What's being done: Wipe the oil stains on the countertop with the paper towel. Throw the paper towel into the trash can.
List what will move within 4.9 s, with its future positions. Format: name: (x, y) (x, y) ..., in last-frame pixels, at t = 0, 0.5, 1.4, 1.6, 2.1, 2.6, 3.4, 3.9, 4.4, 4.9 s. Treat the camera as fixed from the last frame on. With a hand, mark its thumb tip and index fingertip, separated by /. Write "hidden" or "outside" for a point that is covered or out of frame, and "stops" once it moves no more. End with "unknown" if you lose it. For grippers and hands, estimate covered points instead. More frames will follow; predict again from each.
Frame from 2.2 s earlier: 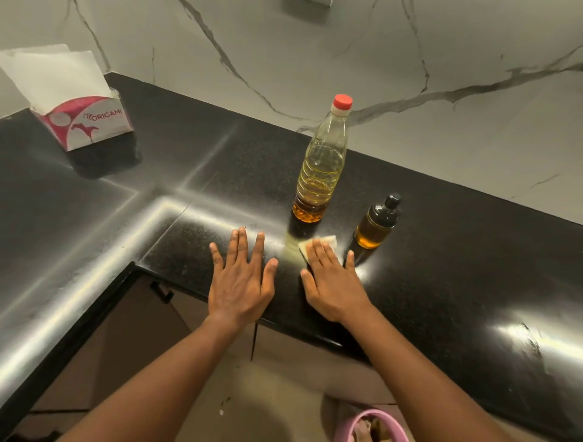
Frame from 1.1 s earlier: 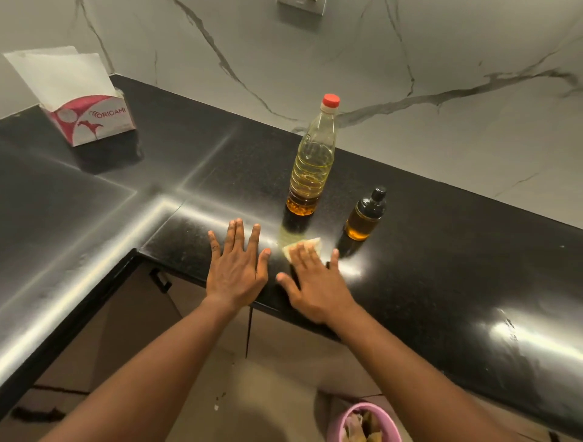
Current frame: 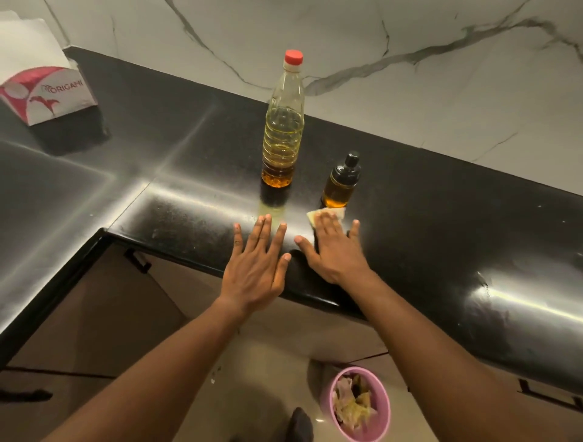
oil-stained paper towel: (326, 217) (326, 292) outside outside hidden outside (412, 431) (380, 416) (401, 436) (401, 436)
left hand: (286, 256)/(281, 223) (281, 266)/(271, 230) (381, 319)/(379, 316) (434, 344)/(426, 337) (536, 402)/(519, 380) (478, 433)/(481, 429) (377, 416)/(377, 408) (354, 397)/(356, 397) (375, 404)/(371, 385) outside/(449, 400)
right hand: (300, 236)/(317, 212) (306, 322)/(307, 278) (409, 334)/(410, 313) (473, 354)/(465, 342) outside/(569, 398) outside/(519, 440) (394, 425)/(391, 420) (371, 411)/(366, 407) (379, 416)/(387, 408) outside/(462, 422)

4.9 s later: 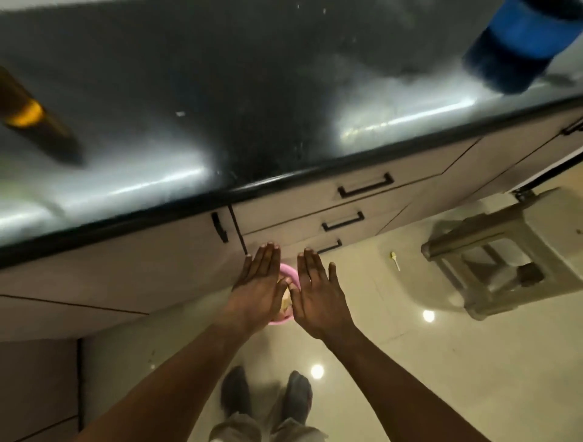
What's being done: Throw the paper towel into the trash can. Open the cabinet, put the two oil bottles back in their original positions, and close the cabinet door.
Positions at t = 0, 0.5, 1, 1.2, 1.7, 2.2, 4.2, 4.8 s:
left hand: (290, 303)/(276, 248) (245, 213)/(214, 166) unknown
right hand: (291, 286)/(302, 257) (252, 224)/(258, 163) unknown

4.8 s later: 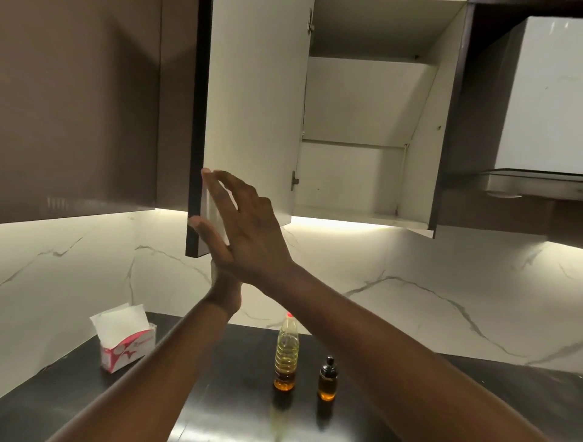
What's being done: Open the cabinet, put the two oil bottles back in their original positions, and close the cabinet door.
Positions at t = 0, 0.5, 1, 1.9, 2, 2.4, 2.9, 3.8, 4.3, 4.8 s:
large oil bottle with red cap: (287, 354) (287, 354) (287, 354) (291, 343) (290, 343) (289, 345) (292, 331) (331, 231) (341, 175) (343, 171)
small oil bottle with black cap: (328, 381) (328, 381) (328, 381) (329, 378) (328, 379) (329, 380) (336, 368) (359, 247) (378, 192) (374, 190)
brown cabinet door labeled WS 14: (253, 105) (213, 139) stops
right hand: (197, 219)/(208, 172) (294, 237)/(308, 207) (321, 294)/(334, 274) (319, 376)/(333, 364) (317, 381)/(331, 370) (320, 384)/(331, 374) (326, 373)/(336, 363) (349, 250)/(359, 240) (369, 191)/(378, 188) (365, 190)/(373, 187)

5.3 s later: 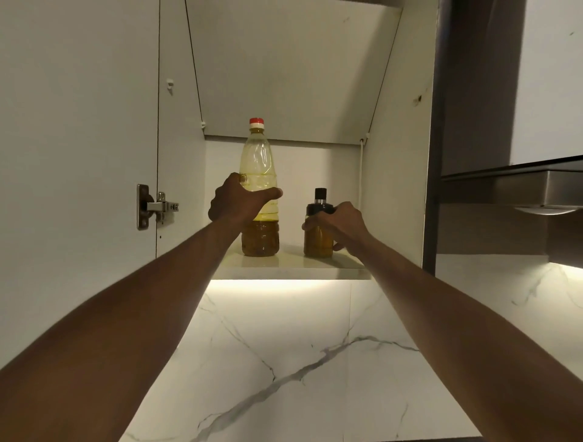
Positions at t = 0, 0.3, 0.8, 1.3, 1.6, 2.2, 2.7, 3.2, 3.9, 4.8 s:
large oil bottle with red cap: (259, 190) (260, 191) (242, 192) (242, 192) (242, 192) (242, 192) (242, 192) (242, 192) hidden hidden
small oil bottle with black cap: (320, 226) (316, 227) (305, 229) (305, 229) (305, 229) (305, 229) (305, 229) (305, 229) hidden hidden
brown cabinet door labeled WS 14: (77, 150) (77, 150) (77, 150) (77, 150) (77, 150) (77, 150) (77, 150) hidden hidden outside
left hand: (279, 187)/(245, 177) (283, 190)/(246, 178) (263, 183)/(231, 153) (254, 193)/(214, 149) (234, 172)/(182, 121) unknown
right hand: (305, 224)/(324, 217) (301, 225)/(324, 218) (296, 210)/(325, 179) (286, 210)/(319, 159) (283, 206)/(331, 135) unknown

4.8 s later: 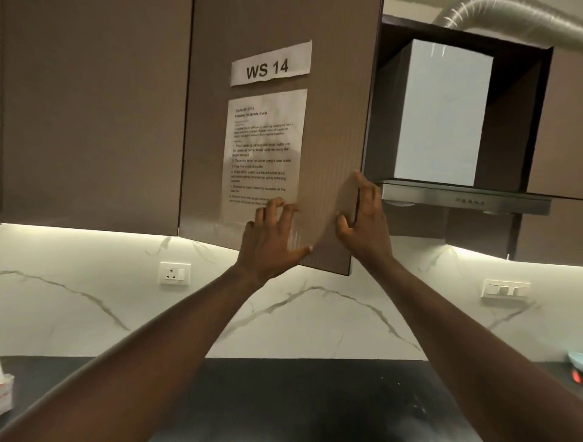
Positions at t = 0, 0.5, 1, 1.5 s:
brown cabinet door labeled WS 14: (278, 123) (274, 133) (265, 141) (264, 144)
left hand: (314, 246)/(295, 207) (286, 228)/(272, 195) (282, 220)/(273, 189) (282, 220)/(272, 191)
right hand: (338, 214)/(357, 176) (333, 219)/(351, 189) (329, 216)/(343, 192) (330, 223)/(341, 197)

